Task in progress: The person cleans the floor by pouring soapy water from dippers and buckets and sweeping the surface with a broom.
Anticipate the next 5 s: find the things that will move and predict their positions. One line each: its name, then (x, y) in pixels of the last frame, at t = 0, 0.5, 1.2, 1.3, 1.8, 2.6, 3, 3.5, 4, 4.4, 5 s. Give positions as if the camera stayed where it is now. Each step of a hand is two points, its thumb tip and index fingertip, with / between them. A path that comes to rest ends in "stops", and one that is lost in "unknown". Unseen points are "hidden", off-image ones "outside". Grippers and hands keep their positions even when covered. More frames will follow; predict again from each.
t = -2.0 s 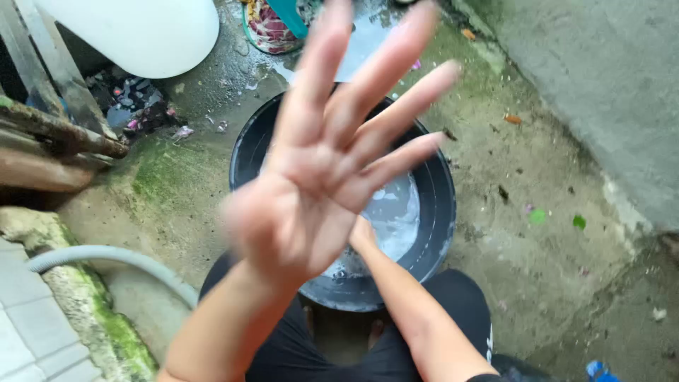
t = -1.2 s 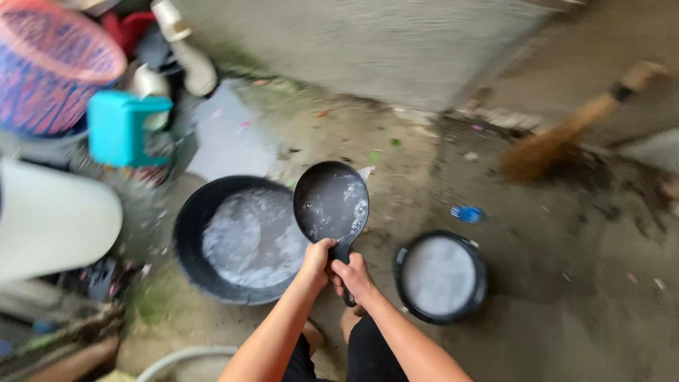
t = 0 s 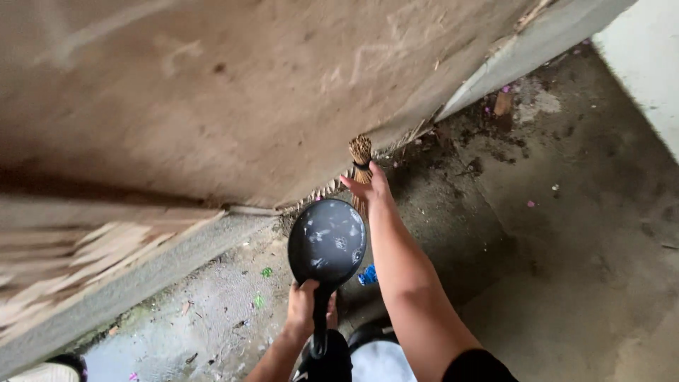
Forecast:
black plastic water dipper: (327, 244) (355, 237) (612, 197) (651, 205) outside outside (659, 231) (660, 212) outside outside outside
brown stick broom: (362, 178) (427, 211) (634, 195) (672, 206) outside outside outside outside outside outside outside
left hand: (316, 282)/(327, 286) (351, 271)/(361, 275) (595, 216)/(595, 221) (632, 217)/(626, 222) outside (676, 263)/(671, 272) (657, 249)/(657, 259) (661, 229)/(661, 239) outside outside outside
right hand: (370, 163)/(353, 168) (436, 207)/(418, 210) (609, 262)/(612, 257) (637, 272)/(644, 268) outside outside outside outside outside outside outside

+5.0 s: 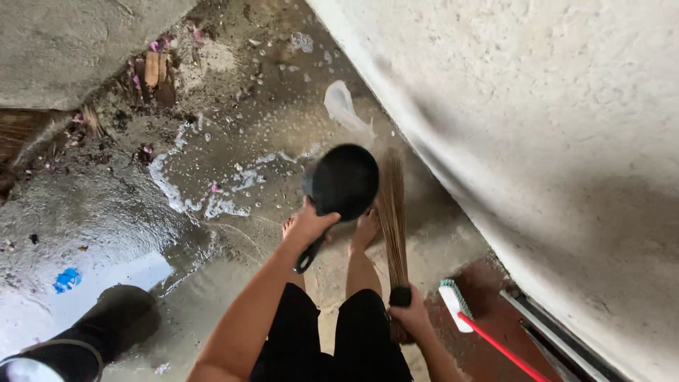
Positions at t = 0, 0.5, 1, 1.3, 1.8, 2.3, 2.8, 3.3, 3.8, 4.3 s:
black plastic water dipper: (343, 184) (369, 170) (326, 167) (293, 170) (269, 151) (278, 86) (190, 25) (231, 116) (182, 134) (132, 178)
brown stick broom: (395, 239) (419, 233) (365, 176) (359, 122) (335, 82) (333, 49) outside (304, 26) (259, 54) (170, 124)
tan scrap of wood: (155, 69) (155, 69) (155, 69) (155, 69) (155, 69) (155, 69) (155, 69) (155, 69) (155, 69) (103, 176)
left hand: (336, 214)/(319, 203) (381, 186)/(368, 192) (336, 196)/(314, 194) (305, 199)/(283, 195) (282, 185)/(261, 178) (302, 92)/(274, 91) (266, 49)/(213, 35) (275, 127)/(237, 132) (226, 141)/(188, 153) (171, 170)/(147, 198)
right hand: (391, 308)/(404, 282) (419, 283)/(426, 271) (382, 231)/(389, 213) (378, 189)/(385, 167) (354, 151)/(357, 122) (364, 100)/(364, 74) (358, 73)/(357, 31) (339, 88)/(338, 68) (305, 95)/(305, 72) (222, 131)/(219, 112)

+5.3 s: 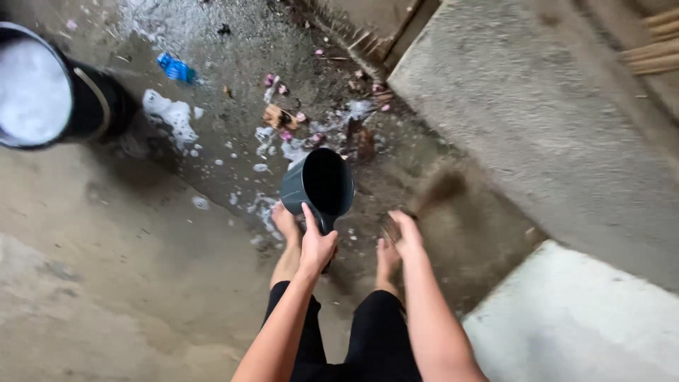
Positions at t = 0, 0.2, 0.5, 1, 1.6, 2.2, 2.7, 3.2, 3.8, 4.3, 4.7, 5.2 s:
black plastic water dipper: (317, 185) (277, 165) (250, 147) (249, 181) (225, 219) (200, 201) (212, 250) (209, 276) (169, 210) (132, 122) (70, 97) (12, 91)
brown stick broom: (426, 202) (341, 150) (377, 195) (314, 190) (287, 223) (295, 281) (265, 320) (236, 236) (271, 235) (293, 205) (173, 109) (144, 78)
left hand: (332, 235)/(297, 206) (290, 216)/(257, 182) (260, 200)/(228, 163) (255, 232)/(229, 194) (221, 270)/(200, 232) (170, 252)/(167, 206) (175, 290)/(181, 245) (158, 316)/(177, 271) (139, 261)/(136, 214) (103, 179)/(95, 126) (58, 155)/(38, 111) (53, 146)/(25, 111)
right hand: (392, 212)/(392, 211) (323, 184)/(336, 176) (343, 247)/(364, 233) (303, 256)/(319, 236) (260, 261)/(278, 250) (237, 285)/(237, 288) (195, 352)/(228, 349) (142, 319)/(177, 301) (210, 252)/(223, 249) (230, 229)/(261, 229) (135, 174)/(175, 159) (97, 193)/(138, 171)

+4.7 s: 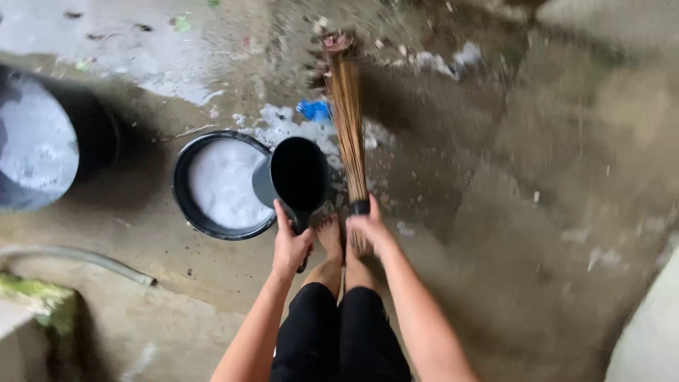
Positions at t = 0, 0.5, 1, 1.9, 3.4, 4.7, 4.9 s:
black plastic water dipper: (292, 176) (220, 194) (253, 181) (332, 242) outside (581, 291) (552, 287)
brown stick broom: (349, 149) (320, 132) (320, 150) (463, 214) (652, 342) (657, 273) (591, 241)
left hand: (309, 232)/(272, 201) (267, 227)/(237, 207) (272, 209)/(251, 190) (298, 291)/(290, 250) outside/(674, 251) (566, 332)/(561, 304) (547, 338)/(522, 303)
right hand: (349, 222)/(363, 194) (330, 252)/(350, 218) (313, 240)/(330, 215) (375, 300)/(410, 289) outside (619, 333)/(629, 317) (568, 285)/(571, 270)

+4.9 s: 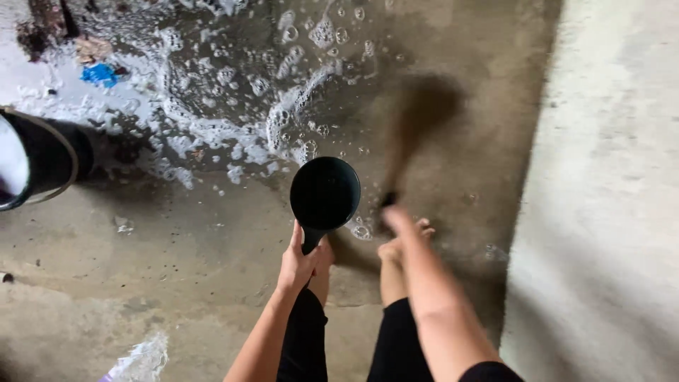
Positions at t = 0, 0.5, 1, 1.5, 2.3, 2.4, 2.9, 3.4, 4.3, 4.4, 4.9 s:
black plastic water dipper: (325, 195) (270, 208) (262, 240) (208, 226) (145, 168) (154, 159) (208, 124) (207, 113) (111, 63) (105, 53) (267, 8)
brown stick broom: (408, 149) (451, 234) (357, 259) (238, 255) (226, 192) (276, 146) (271, 173) (340, 113) (214, 78) (195, 66) (399, 66)
left hand: (318, 250)/(296, 219) (261, 262)/(239, 227) (249, 297)/(232, 259) (190, 287)/(175, 248) (140, 229)/(121, 197) (145, 221)/(124, 186) (199, 184)/(179, 152) (195, 171)/(175, 138) (98, 127)/(78, 97) (107, 117)/(74, 83) (264, 66)/(234, 30)
right hand: (391, 201)/(405, 187) (402, 289)/(427, 275) (358, 345)/(381, 311) (241, 290)/(263, 264) (236, 246)/(255, 213) (281, 242)/(304, 211) (275, 220)/(300, 190) (304, 173)/(327, 154) (224, 128)/(247, 107) (218, 135)/(237, 111) (345, 145)/(383, 133)

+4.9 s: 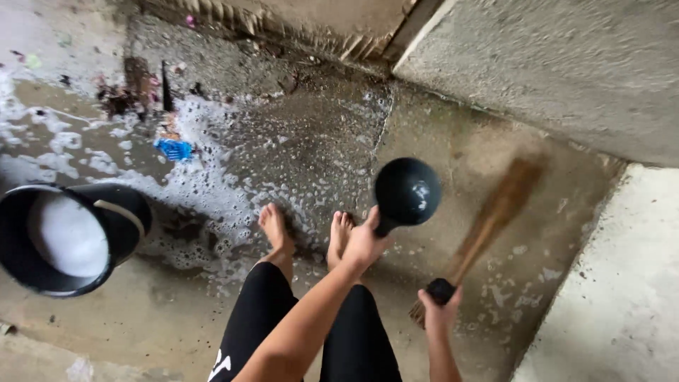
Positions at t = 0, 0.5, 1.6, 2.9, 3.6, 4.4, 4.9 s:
black plastic water dipper: (406, 193) (380, 138) (101, 144) outside outside outside outside
brown stick broom: (483, 233) (444, 184) (300, 149) (139, 142) (136, 152) (133, 212) outside
blue plastic wrapper: (174, 150) (174, 150) (174, 150) (174, 150) (174, 150) (174, 150) outside
left hand: (387, 235)/(374, 208) (349, 139)/(344, 147) (90, 194)/(106, 186) outside outside outside outside
right hand: (423, 291)/(455, 282) (394, 238)/(410, 232) (267, 202)/(294, 180) (134, 212)/(168, 180) (126, 216)/(152, 191) (113, 257)/(128, 257) outside

